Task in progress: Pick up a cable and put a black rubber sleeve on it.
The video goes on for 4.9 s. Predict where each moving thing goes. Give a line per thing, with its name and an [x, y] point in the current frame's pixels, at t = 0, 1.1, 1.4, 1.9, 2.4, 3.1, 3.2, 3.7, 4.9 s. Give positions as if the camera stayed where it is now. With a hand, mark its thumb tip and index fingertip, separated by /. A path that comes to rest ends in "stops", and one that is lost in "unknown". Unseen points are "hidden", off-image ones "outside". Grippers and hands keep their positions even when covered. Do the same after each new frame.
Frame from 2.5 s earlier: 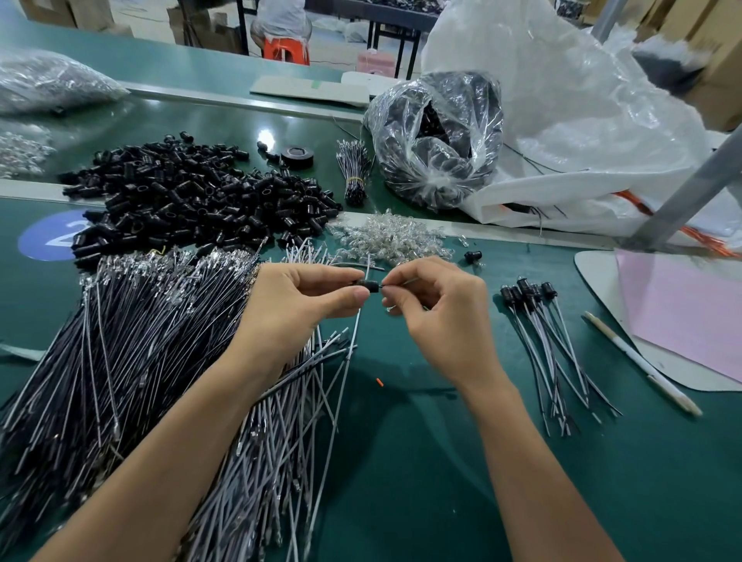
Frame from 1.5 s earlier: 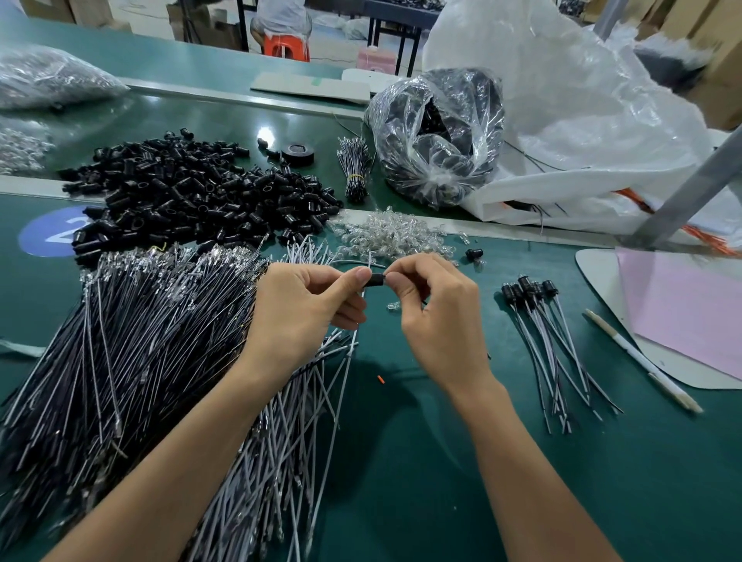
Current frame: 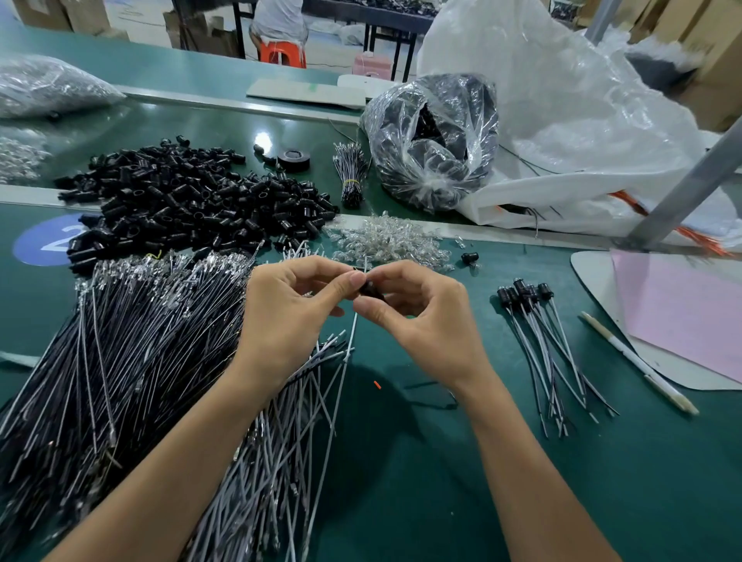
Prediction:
cable pair with black rubber sleeve: [370, 290] [465, 268] [374, 289] [360, 287] [357, 281] [352, 282] [352, 282] [351, 278] [356, 278]
left hand: [365, 274]/[363, 271] [306, 244]/[322, 249] [367, 269]/[369, 264] [362, 270]/[356, 244] [346, 256]/[354, 243] [338, 251]/[338, 249] [339, 252]/[339, 251] [338, 248]/[345, 243] [347, 256]/[353, 251]
right hand: [356, 301]/[363, 290] [478, 231]/[449, 218] [362, 294]/[362, 267] [352, 297]/[348, 315] [350, 295]/[348, 302] [349, 297]/[341, 309] [352, 296]/[340, 306] [355, 290]/[341, 298] [352, 293]/[344, 297]

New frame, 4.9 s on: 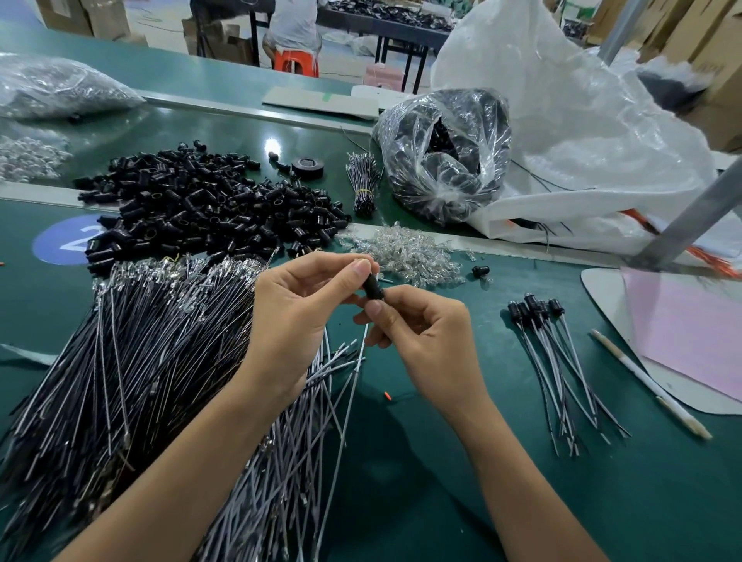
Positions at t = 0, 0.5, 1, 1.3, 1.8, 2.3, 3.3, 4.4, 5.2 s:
cable pair with black rubber sleeve: [373, 290] [372, 296] [374, 275] [370, 274] [372, 276] [372, 272] [375, 285] [375, 288] [366, 296]
left hand: [366, 269]/[372, 264] [374, 281]/[377, 276] [379, 289]/[381, 266] [375, 288]/[378, 264] [373, 286]/[377, 260] [375, 284]/[375, 252] [369, 275]/[371, 263] [370, 274]/[368, 261] [368, 265]/[362, 271]

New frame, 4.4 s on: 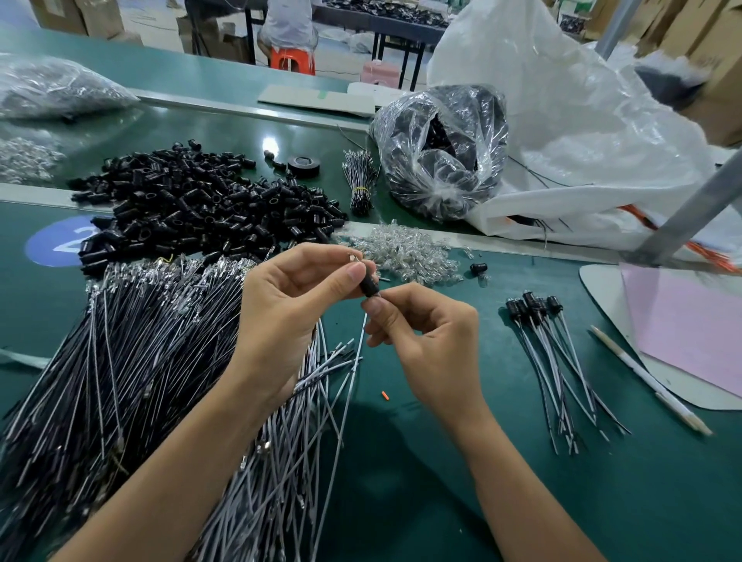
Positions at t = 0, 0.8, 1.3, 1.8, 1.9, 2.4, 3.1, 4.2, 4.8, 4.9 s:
cable pair with black rubber sleeve: [369, 286] [361, 295] [364, 287] [364, 284] [364, 284] [365, 291] [368, 288] [365, 294] [358, 272] [356, 273]
left hand: [363, 273]/[361, 259] [361, 263]/[356, 269] [351, 268]/[348, 263] [357, 268]/[358, 257] [358, 269]/[357, 258] [360, 274]/[361, 265] [362, 276]/[365, 264] [370, 275]/[366, 271] [367, 283]/[351, 241] [367, 283]/[345, 244]
right hand: [364, 298]/[366, 306] [352, 308]/[358, 321] [362, 302]/[354, 310] [362, 302]/[356, 301] [362, 302]/[356, 301] [361, 305]/[357, 302] [365, 302]/[358, 306] [362, 302]/[354, 303] [360, 304]/[352, 310] [354, 308]/[350, 315]

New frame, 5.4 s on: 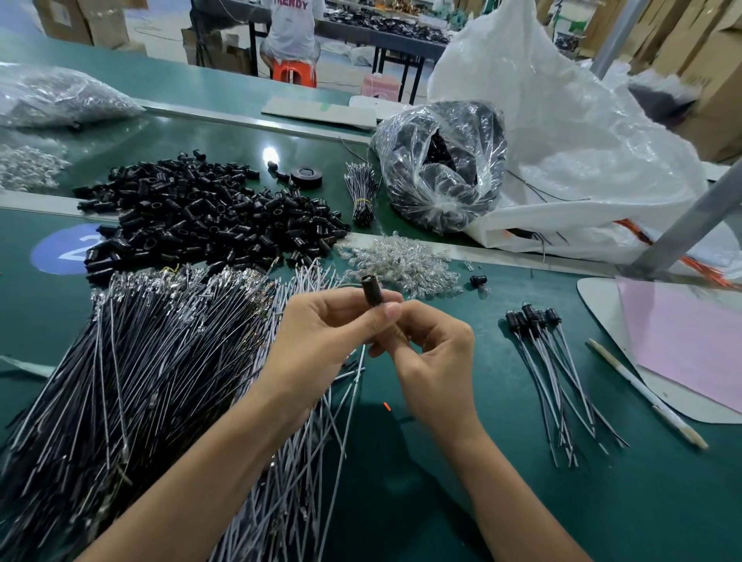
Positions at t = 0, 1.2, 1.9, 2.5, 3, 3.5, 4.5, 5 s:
cable pair with black rubber sleeve: [373, 293] [352, 328] [366, 303] [378, 314] [387, 316] [393, 318] [417, 304] [537, 358]
small clear bulb: hidden hidden [423, 296] [397, 307] [397, 311] hidden hidden hidden
left hand: [400, 314]/[405, 301] [364, 299]/[366, 294] [367, 308]/[374, 313] [377, 326]/[380, 314] [383, 327]/[391, 316] [387, 330]/[390, 320] [392, 284]/[390, 290] [357, 341]/[340, 338]
right hand: [377, 319]/[368, 324] [402, 288]/[390, 312] [422, 292]/[429, 292] [398, 312]/[397, 301] [398, 313]/[393, 305] [400, 309]/[398, 305] [456, 265]/[431, 273] [526, 307]/[529, 315]

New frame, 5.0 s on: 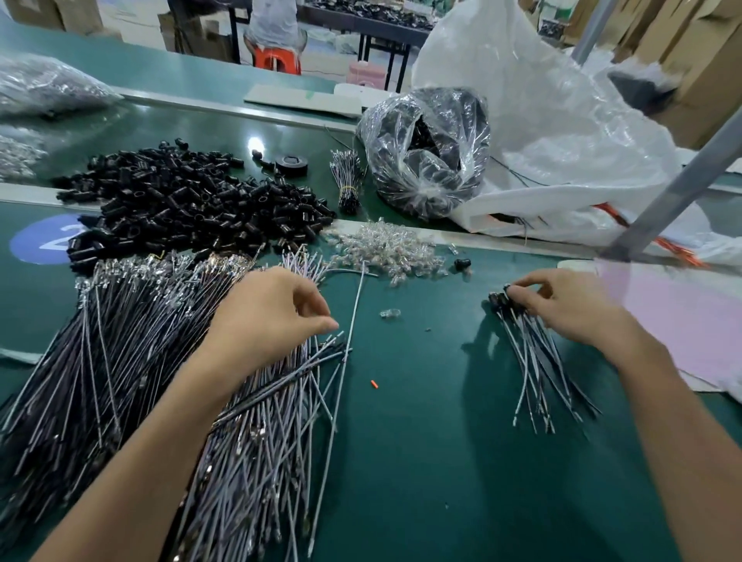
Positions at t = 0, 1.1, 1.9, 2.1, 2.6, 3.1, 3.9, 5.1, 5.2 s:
light grey cable: hidden [425, 327] [419, 343] [414, 348] [385, 346] [380, 360] [381, 346] [482, 315] [486, 356]
black cable: hidden [269, 386] [274, 382] [274, 381] [333, 326] [344, 358] [345, 338] [483, 312] [438, 259]
left hand: [344, 323]/[328, 320] [328, 325]/[317, 323] [332, 345]/[316, 344] [334, 337]/[323, 339] [353, 274]/[352, 279] [363, 281]/[362, 284] [361, 263]/[360, 263] [344, 310]/[351, 304] [310, 257]/[322, 244]
right hand: [507, 288]/[510, 296] [428, 254]/[419, 256] [421, 265]/[413, 267] [416, 267]/[408, 271] [383, 275]/[380, 275] [363, 287]/[364, 271] [352, 295]/[356, 297] [454, 262]/[456, 259] [442, 267]/[445, 265]

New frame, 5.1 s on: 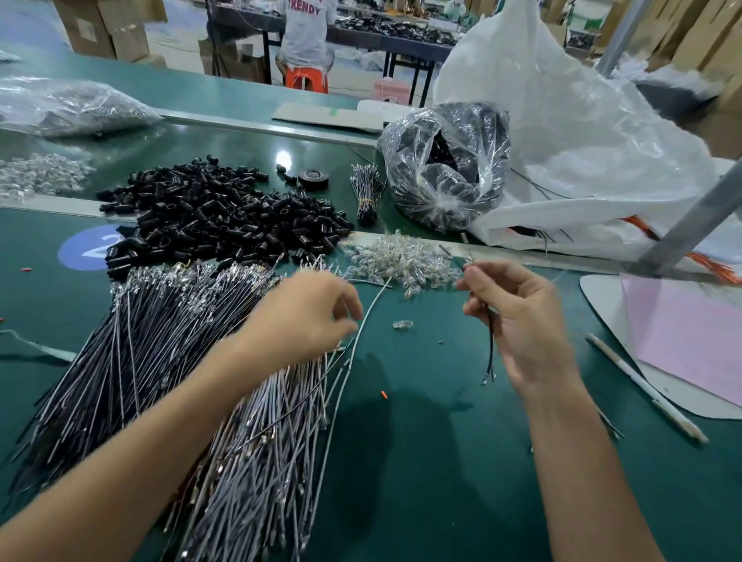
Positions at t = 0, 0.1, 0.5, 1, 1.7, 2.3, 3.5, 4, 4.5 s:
light grey cable: [492, 328] [496, 370] [442, 320] [421, 326] [491, 313] [376, 291] [378, 282] [376, 288] [383, 289]
black cable: [490, 324] [447, 271] [446, 292] [446, 320] [490, 301] [388, 333] [372, 343] [381, 349] [380, 343]
black rubber sleeve: hidden hidden hidden [396, 286] [396, 324] [340, 313] [345, 311] [356, 324] [346, 304]
left hand: [354, 319]/[362, 313] [324, 267]/[336, 254] [290, 234]/[306, 233] [387, 287]/[399, 291] [399, 331]/[405, 323] [347, 324]/[358, 315] [349, 312]/[355, 290] [344, 327]/[356, 312] [362, 317]/[354, 302]
right hand: [464, 274]/[465, 271] [452, 278]/[455, 277] [439, 281]/[439, 282] [458, 272]/[450, 268] [500, 269]/[513, 250] [397, 292]/[388, 287] [356, 298]/[365, 311] [367, 296]/[368, 313] [365, 302]/[361, 310]

